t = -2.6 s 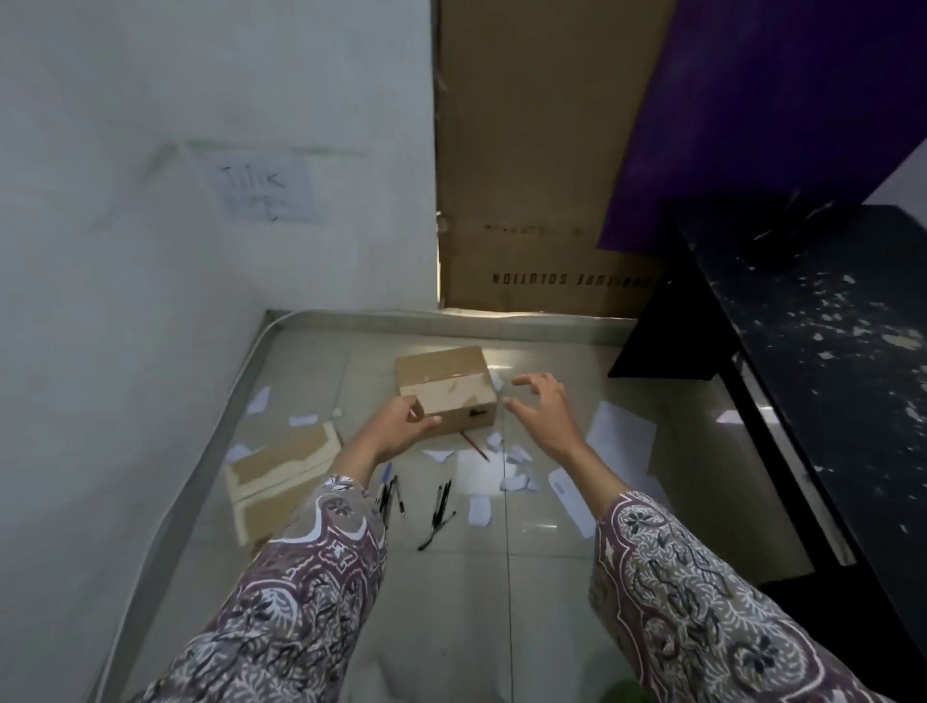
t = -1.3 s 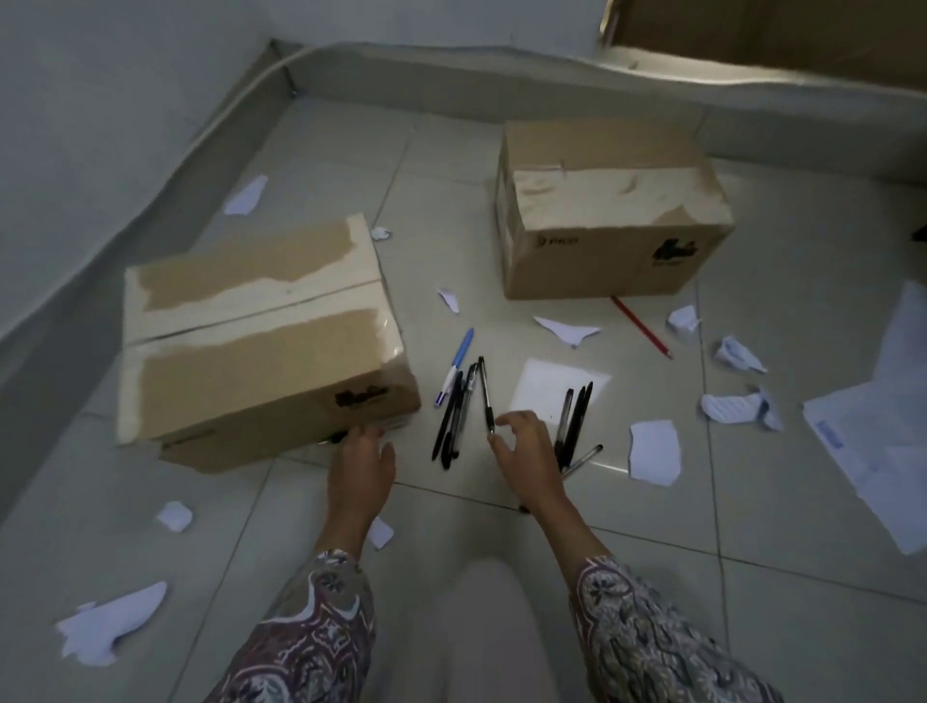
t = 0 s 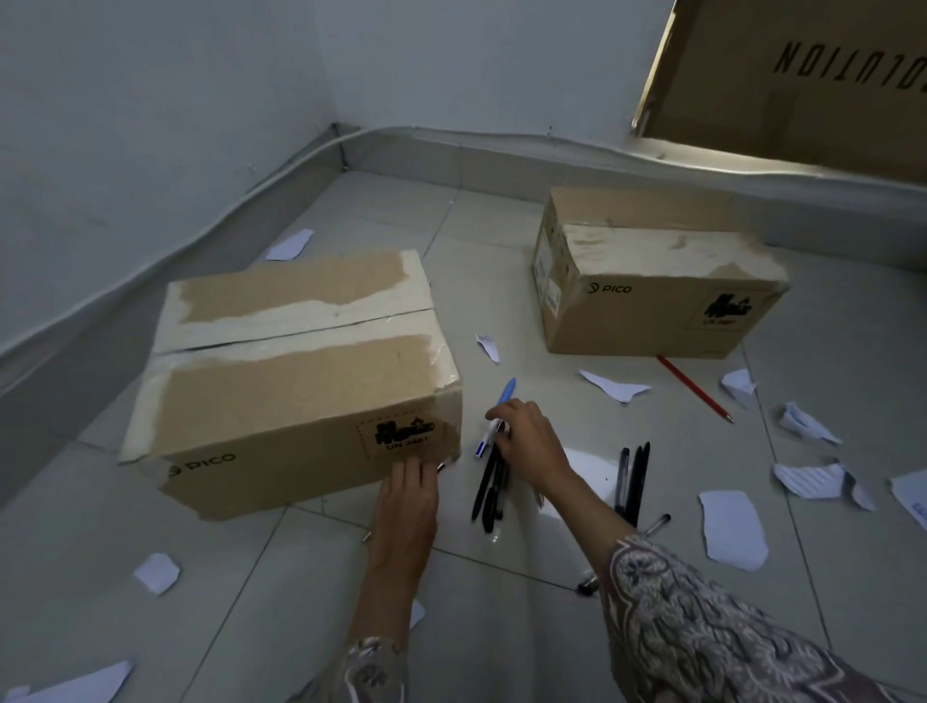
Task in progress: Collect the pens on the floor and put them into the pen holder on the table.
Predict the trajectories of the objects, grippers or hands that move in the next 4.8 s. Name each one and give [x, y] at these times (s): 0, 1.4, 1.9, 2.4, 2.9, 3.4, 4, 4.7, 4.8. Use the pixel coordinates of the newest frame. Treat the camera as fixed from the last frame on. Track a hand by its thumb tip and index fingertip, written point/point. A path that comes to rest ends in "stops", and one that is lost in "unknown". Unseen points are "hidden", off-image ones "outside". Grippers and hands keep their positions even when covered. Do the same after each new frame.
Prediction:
blue and white pen: [495, 417] [524, 477] [516, 507] [510, 507] [491, 510] [517, 479] [546, 370] outside hidden
bunch of black and clear pens: [623, 507] [623, 507] [614, 516] [617, 492] [608, 492] [573, 432] [639, 340] outside hidden
left hand: [403, 530]/[429, 499] [523, 441]/[534, 460] [521, 472]/[536, 488] [520, 480]/[525, 493] [501, 490]/[506, 496] [530, 455]/[531, 464] [561, 340]/[568, 342] unknown
right hand: [502, 427]/[488, 410] [534, 447]/[536, 445] [628, 552]/[615, 550] [626, 486]/[627, 486] [619, 473]/[617, 476] [579, 416]/[586, 423] [647, 309]/[670, 306] unknown

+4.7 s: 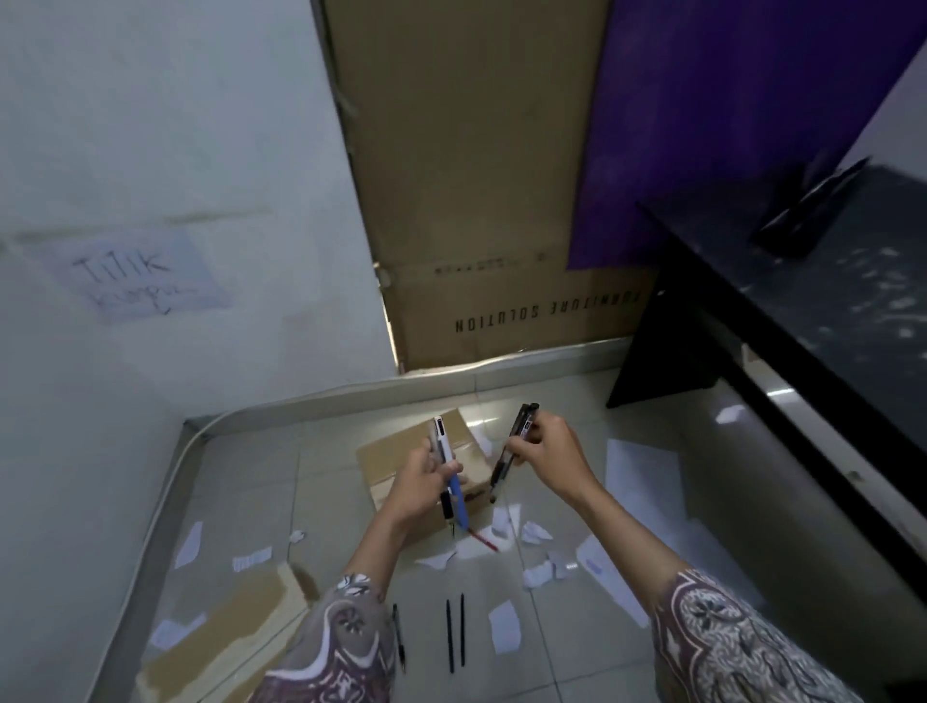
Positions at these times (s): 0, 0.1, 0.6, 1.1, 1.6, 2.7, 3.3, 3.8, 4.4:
blue and white pen: [450, 473] [484, 446] [702, 330] [876, 138] [890, 79] [832, 168] [856, 146] outside outside
bunch of black and clear pens: [513, 445] [562, 402] [890, 282] outside outside hidden hidden hidden hidden
left hand: [456, 459]/[457, 448] [490, 434]/[492, 426] [723, 325]/[710, 310] [887, 143]/[892, 120] [892, 80]/[909, 67] [837, 109]/[844, 107] [844, 155]/[850, 158] [811, 197]/[786, 157] [838, 152]/[820, 150]
right hand: [509, 438]/[514, 441] [550, 399]/[556, 404] [837, 285]/[848, 292] outside outside [848, 153]/[836, 163] [866, 134]/[854, 142] outside outside

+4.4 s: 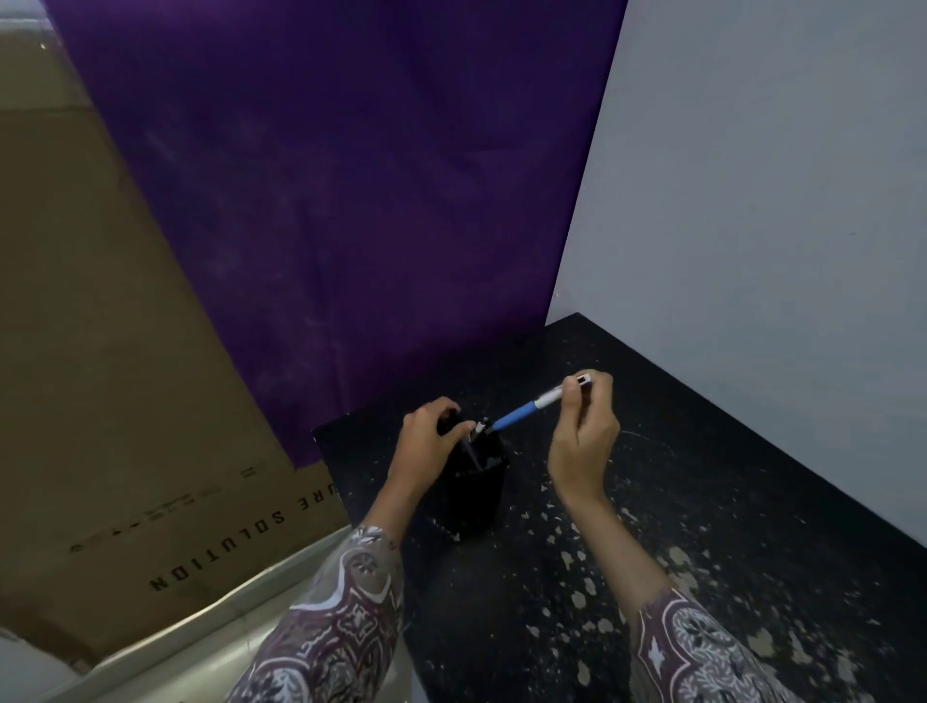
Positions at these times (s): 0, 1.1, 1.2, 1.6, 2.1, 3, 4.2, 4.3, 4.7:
blue and white pen: [539, 403] [490, 449] [490, 449] [490, 449] hidden hidden hidden hidden hidden
left hand: [472, 419]/[459, 407] [410, 574]/[352, 483] [373, 661]/[317, 547] outside unknown
right hand: [570, 377]/[560, 386] [469, 524]/[486, 477] [449, 591]/[471, 531] outside outside outside outside outside outside

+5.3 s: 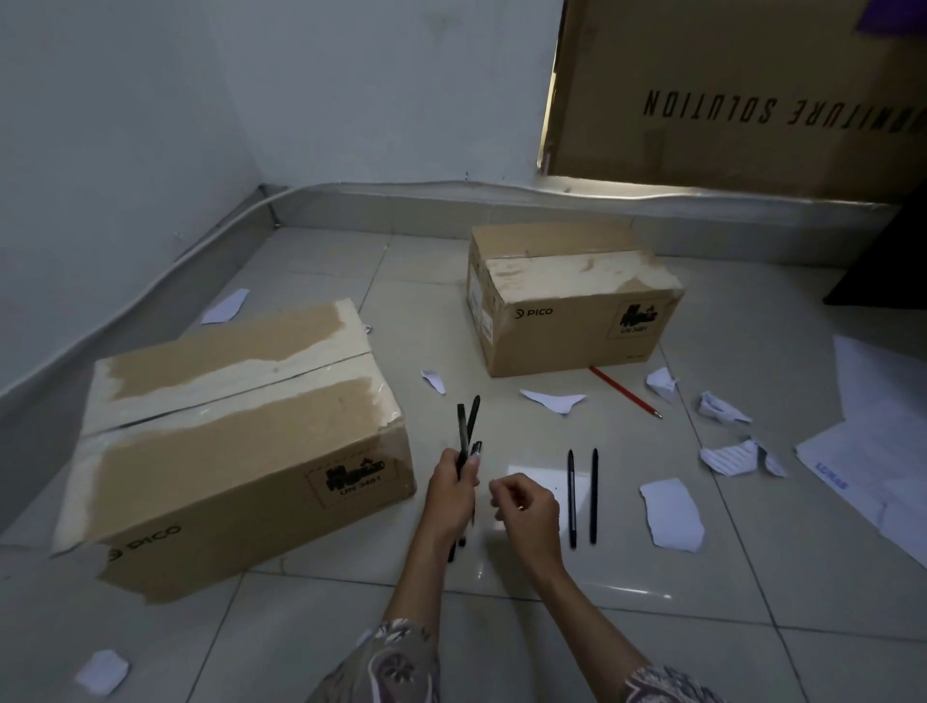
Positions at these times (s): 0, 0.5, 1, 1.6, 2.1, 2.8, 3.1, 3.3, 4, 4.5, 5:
black pen and clear pen bunch: [468, 438] [450, 413] [441, 394] [473, 404] [534, 378] outside hidden hidden hidden hidden outside
pair of black gel pens: [461, 529] [463, 499] [474, 498] [475, 521] [536, 404] [817, 18] outside hidden hidden hidden outside
left hand: [474, 452]/[476, 470] [437, 428]/[464, 437] [442, 414]/[462, 424] [449, 425]/[457, 411] [506, 460]/[506, 422] outside unknown
right hand: [493, 485]/[488, 497] [465, 491]/[475, 492] [480, 488]/[489, 484] [465, 478]/[465, 483] [522, 410]/[508, 404] outside unknown

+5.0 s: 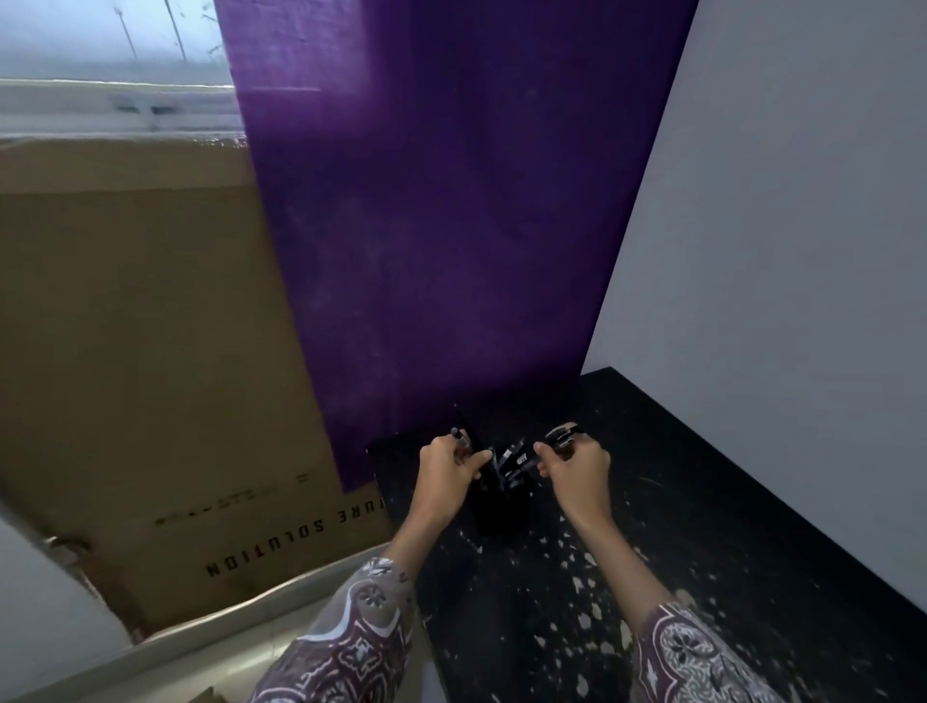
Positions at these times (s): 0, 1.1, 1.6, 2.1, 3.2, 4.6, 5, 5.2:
black pen and clear pen bunch: [471, 439] [490, 449] hidden hidden hidden hidden hidden hidden
pair of black gel pens: [543, 449] [519, 451] hidden hidden hidden hidden hidden hidden
left hand: [488, 449]/[482, 457] [498, 456]/[497, 453] [511, 462]/[492, 460] [444, 512]/[427, 496] outside outside outside outside
right hand: [538, 441]/[539, 455] [520, 456]/[519, 458] [524, 448]/[519, 459] [501, 495]/[511, 478] outside outside outside outside

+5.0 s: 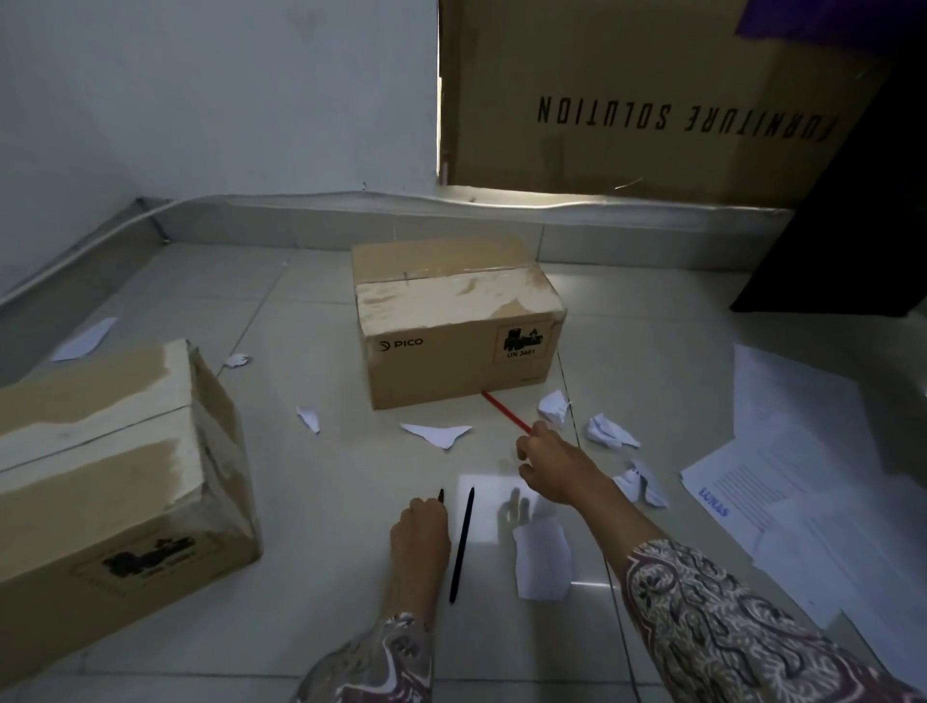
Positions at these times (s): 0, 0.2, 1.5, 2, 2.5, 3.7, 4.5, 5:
pair of slim black pens: [450, 545] [451, 515] [437, 449] [445, 439] [557, 180] hidden hidden outside
red pencil: [519, 422] [517, 418] [499, 419] [476, 439] [661, 125] hidden hidden outside
left hand: [432, 519]/[431, 512] [429, 497]/[435, 479] [438, 458]/[447, 463] [446, 438]/[459, 439] [565, 172]/[581, 176] unknown
right hand: [529, 458]/[527, 453] [523, 450]/[524, 446] [495, 435]/[502, 439] [473, 454]/[467, 453] [624, 205]/[618, 189] unknown

